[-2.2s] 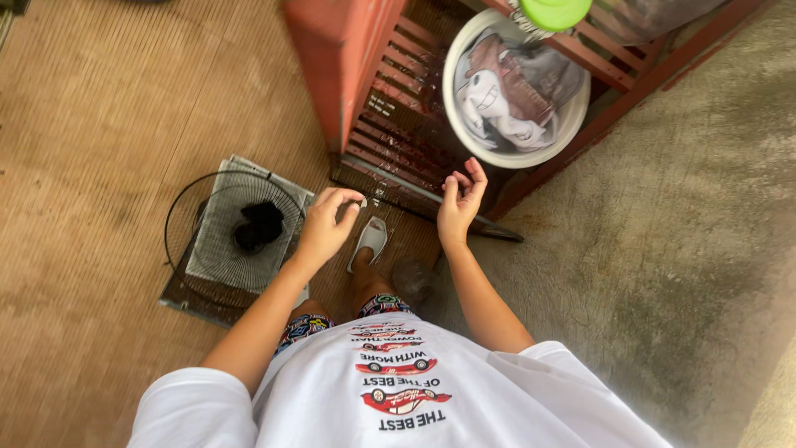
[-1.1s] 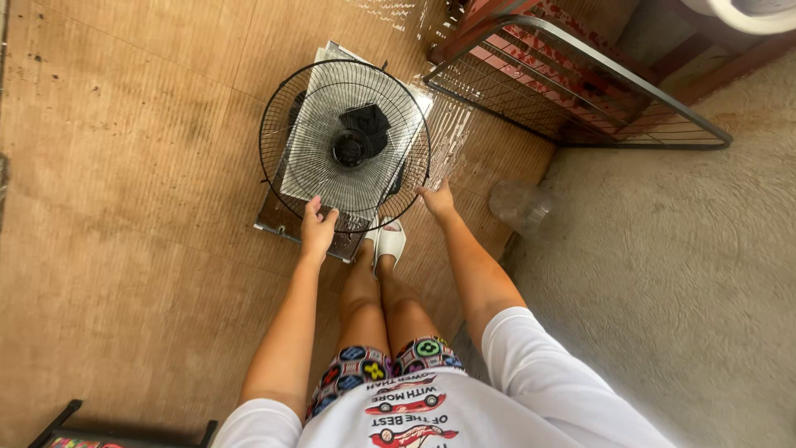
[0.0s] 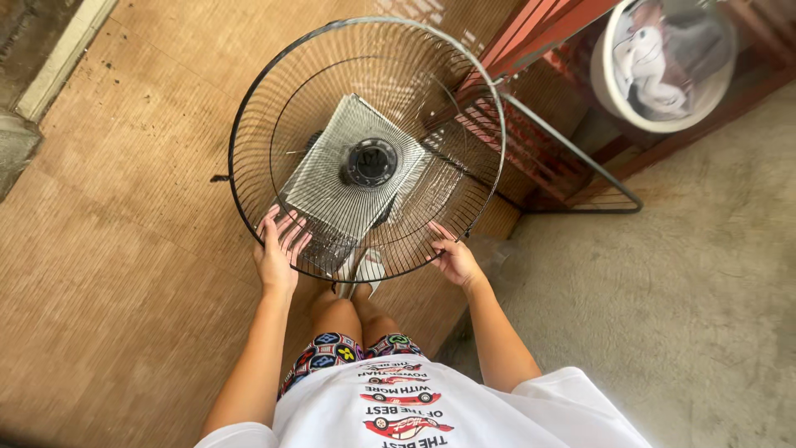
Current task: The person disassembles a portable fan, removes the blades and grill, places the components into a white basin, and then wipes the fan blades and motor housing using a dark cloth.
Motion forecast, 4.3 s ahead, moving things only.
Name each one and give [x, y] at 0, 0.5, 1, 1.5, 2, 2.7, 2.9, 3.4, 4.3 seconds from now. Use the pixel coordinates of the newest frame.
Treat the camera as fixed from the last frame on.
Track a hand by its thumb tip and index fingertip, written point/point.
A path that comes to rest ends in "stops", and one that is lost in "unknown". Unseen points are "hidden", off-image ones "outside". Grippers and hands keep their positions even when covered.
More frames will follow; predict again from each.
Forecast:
round black wire fan grill: [369, 157] [305, 54] [262, 5] outside outside outside outside outside outside
left hand: [266, 219]/[276, 207] [152, 125]/[133, 88] outside outside outside outside outside outside outside
right hand: [436, 244]/[429, 224] [371, 128]/[377, 104] outside outside outside outside outside [369, 45]/[383, 5] outside

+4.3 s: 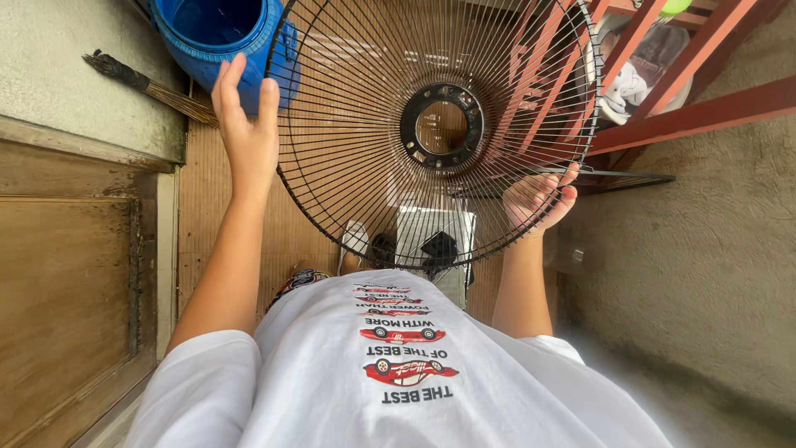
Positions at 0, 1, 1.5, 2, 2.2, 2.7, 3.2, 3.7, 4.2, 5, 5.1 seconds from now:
round black wire fan grill: [440, 126] [407, 6] outside outside outside outside outside outside outside outside outside
left hand: [268, 85]/[247, 59] outside outside outside outside outside outside outside outside outside outside
right hand: [573, 190]/[564, 178] [498, 81]/[468, 64] [517, 76]/[486, 97] [578, 23]/[543, 54] outside/[578, 7] outside outside outside outside outside outside

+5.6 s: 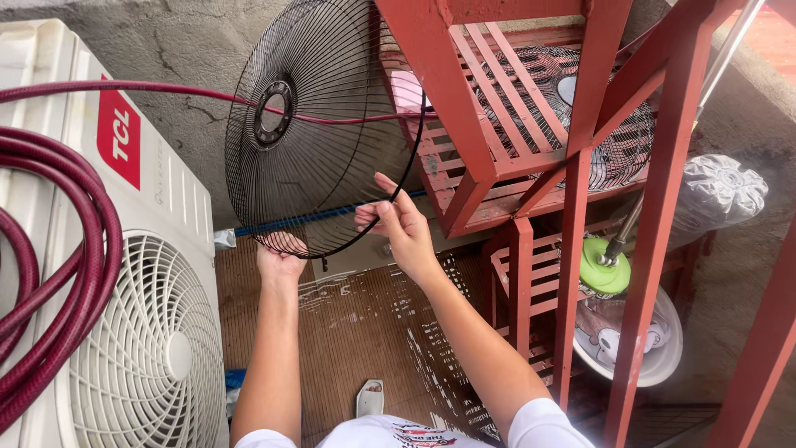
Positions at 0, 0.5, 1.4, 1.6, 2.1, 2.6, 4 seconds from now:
round black wire fan grill: [311, 121] [350, 82] [487, 65] [485, 74] hidden hidden hidden
left hand: [259, 226]/[265, 248] [273, 188]/[303, 195] [386, 97]/[413, 101] [389, 84]/[408, 100] [415, 233]/[414, 226] [416, 435]/[417, 423] outside
right hand: [384, 203]/[380, 176] [399, 194]/[404, 170] [423, 248]/[418, 233] [426, 254]/[420, 239] [447, 295]/[442, 278] [476, 404]/[474, 396] outside

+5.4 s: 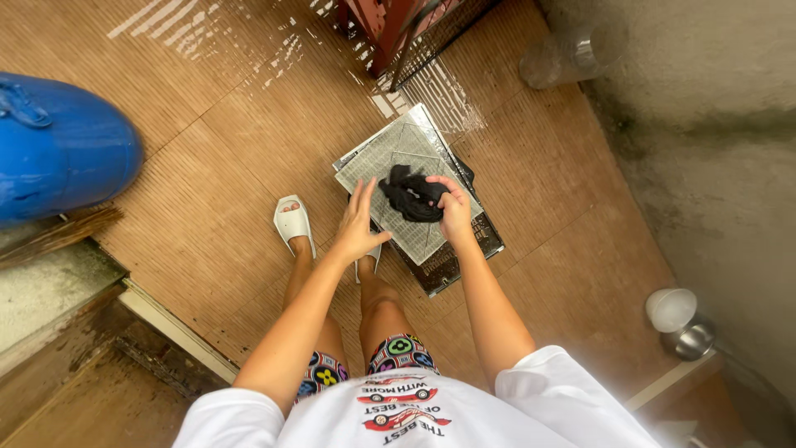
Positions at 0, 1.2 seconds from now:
black cloth: [413, 194] [120, 157]
left hand: [392, 235]/[373, 180] [31, 144]/[9, 136]
right hand: [438, 201]/[430, 180] [119, 124]/[114, 84]

